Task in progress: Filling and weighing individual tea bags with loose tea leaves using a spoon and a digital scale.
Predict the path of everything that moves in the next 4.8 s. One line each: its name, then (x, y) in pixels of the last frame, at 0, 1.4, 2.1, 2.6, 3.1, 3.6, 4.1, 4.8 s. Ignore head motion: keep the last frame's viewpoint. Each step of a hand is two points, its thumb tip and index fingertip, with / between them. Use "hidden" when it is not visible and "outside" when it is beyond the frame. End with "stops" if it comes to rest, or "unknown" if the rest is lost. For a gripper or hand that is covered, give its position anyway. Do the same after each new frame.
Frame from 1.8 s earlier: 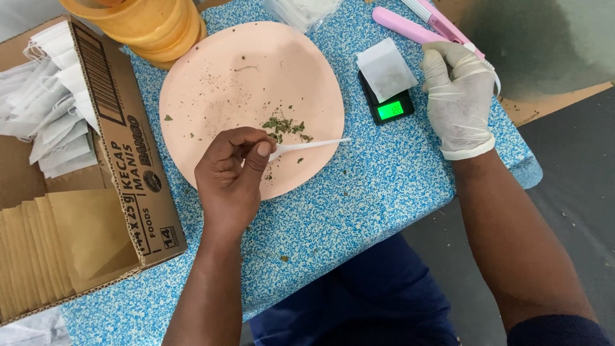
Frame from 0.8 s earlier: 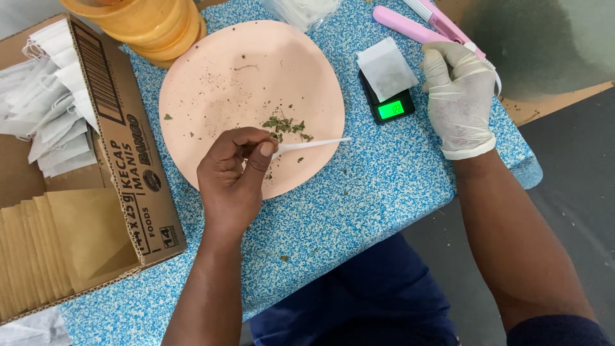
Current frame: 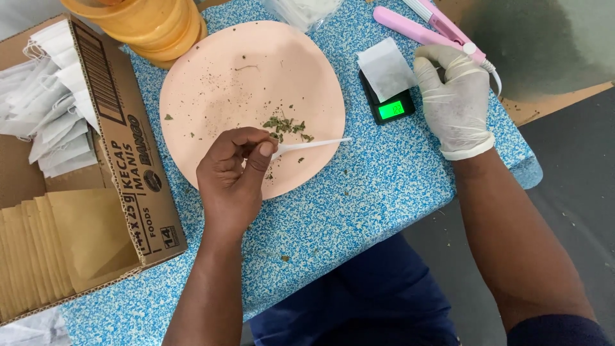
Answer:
white filled tea bag: (387, 69) (389, 65) (309, 87) (239, 129) (243, 127) stops
left hand: (268, 146)/(265, 134) (268, 146)/(265, 136) (265, 147)/(260, 118) (231, 135)/(231, 120) (234, 136)/(229, 150) (238, 136)/(232, 138) (237, 136)/(232, 129) (238, 137)/(233, 130)
right hand: (419, 59)/(414, 52) (418, 67)/(415, 48) (348, 99)/(357, 80) (262, 141)/(267, 119) (421, 61)/(407, 55) (420, 83)/(398, 89) (416, 86)/(394, 85) (414, 79)/(405, 97)

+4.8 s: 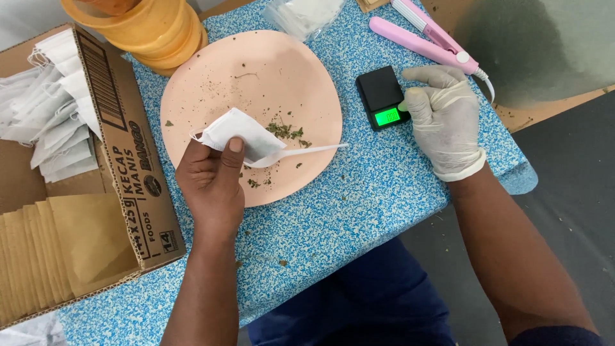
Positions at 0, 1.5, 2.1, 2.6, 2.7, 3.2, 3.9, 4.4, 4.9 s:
white filled tea bag: (243, 135) (245, 136) (245, 136) (246, 135) (246, 136) (246, 135) (254, 138) (251, 138) (288, 112)
left hand: (237, 143)/(232, 136) (238, 144)/(232, 143) (239, 143)/(234, 141) (239, 143)/(235, 142) (239, 144)/(234, 142) (239, 144)/(234, 148) (248, 145)/(243, 149) (247, 144)/(243, 149) (249, 142)/(246, 125)
right hand: (408, 88)/(400, 104) (397, 92)/(387, 93) (408, 94)/(391, 85) (424, 83)/(401, 104) (422, 81)/(402, 104) (414, 84)/(401, 104) (398, 91)/(392, 76) (281, 153)/(275, 121) (307, 135)/(309, 107)

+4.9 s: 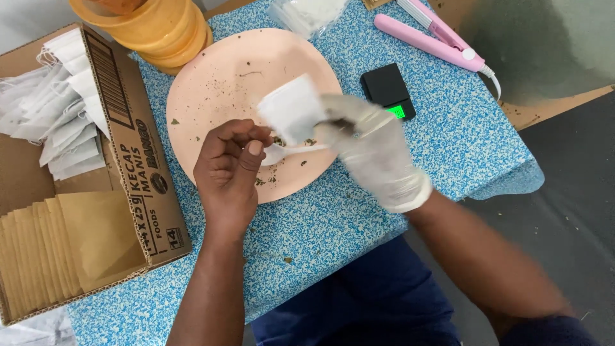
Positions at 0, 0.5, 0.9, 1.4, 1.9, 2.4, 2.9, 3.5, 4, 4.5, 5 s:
white filled tea bag: (292, 110) (403, 59) (402, 62) (397, 67) (390, 73) stops
right hand: (311, 132)/(314, 105) (410, 84)/(414, 53) (408, 86)/(411, 62) (404, 86)/(407, 69) (405, 83)/(410, 61) (424, 72)/(423, 58) (426, 74)/(424, 61) stops

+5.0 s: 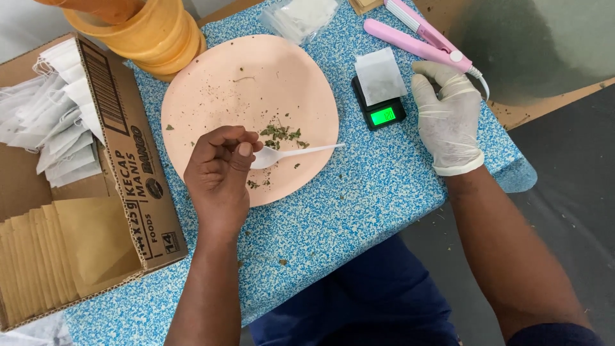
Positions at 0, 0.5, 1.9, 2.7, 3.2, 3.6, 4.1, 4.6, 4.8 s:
white filled tea bag: (380, 76) (380, 76) (277, 112) (224, 127) (233, 133) (239, 133) stops
left hand: (247, 145)/(241, 132) (248, 145)/(242, 131) (245, 150)/(237, 119) (213, 137)/(216, 133) (227, 141)/(224, 157) (227, 140)/(229, 141) (230, 141)/(229, 136) stops
right hand: (415, 77)/(411, 66) (407, 80)/(406, 66) (304, 126)/(303, 102) (269, 149)/(270, 121) (377, 101)/(372, 85) (397, 109)/(394, 88) (384, 113)/(381, 93) (385, 107)/(380, 94) (384, 107)/(380, 96)

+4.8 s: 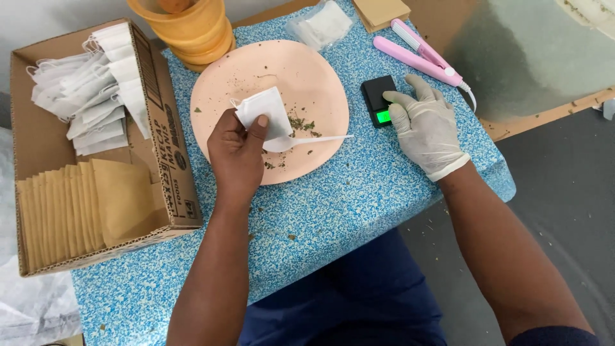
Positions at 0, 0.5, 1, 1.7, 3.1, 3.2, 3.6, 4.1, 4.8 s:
white filled tea bag: (265, 113) (265, 114) (265, 113) (267, 116) (274, 121) (275, 122) (273, 120) stops
left hand: (258, 117)/(258, 114) (258, 118)/(258, 116) (257, 118)/(257, 116) (259, 118)/(260, 117) (269, 122)/(268, 119) (268, 126)/(267, 126) (269, 122)/(265, 114) (264, 123)/(260, 116) (264, 125)/(259, 114)
right hand: (390, 104)/(386, 97) (414, 95)/(395, 89) (427, 89)/(401, 104) (427, 88)/(403, 103) (423, 82)/(399, 97) (424, 83)/(400, 97) (424, 86)/(401, 100) (418, 89)/(400, 100) (441, 82)/(409, 87)

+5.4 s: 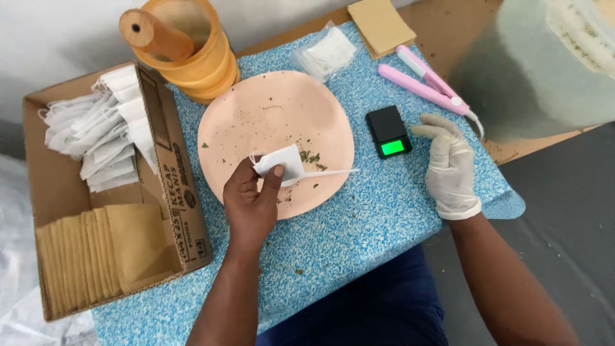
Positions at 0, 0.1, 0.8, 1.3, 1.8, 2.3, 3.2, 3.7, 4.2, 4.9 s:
white filled tea bag: (282, 163) (281, 164) (285, 164) (297, 164) (313, 165) (391, 111) (388, 116) stops
left hand: (276, 168)/(275, 162) (276, 167)/(274, 161) (280, 168)/(279, 159) (294, 165)/(294, 163) (303, 171)/(298, 163) (255, 159)/(250, 147) (258, 158)/(256, 149) stops
right hand: (445, 130)/(414, 128) (441, 132)/(412, 127) (439, 134)/(420, 117) (313, 183)/(321, 146) (320, 174)/(325, 150) (398, 121)/(386, 92) (427, 110)/(429, 94) stops

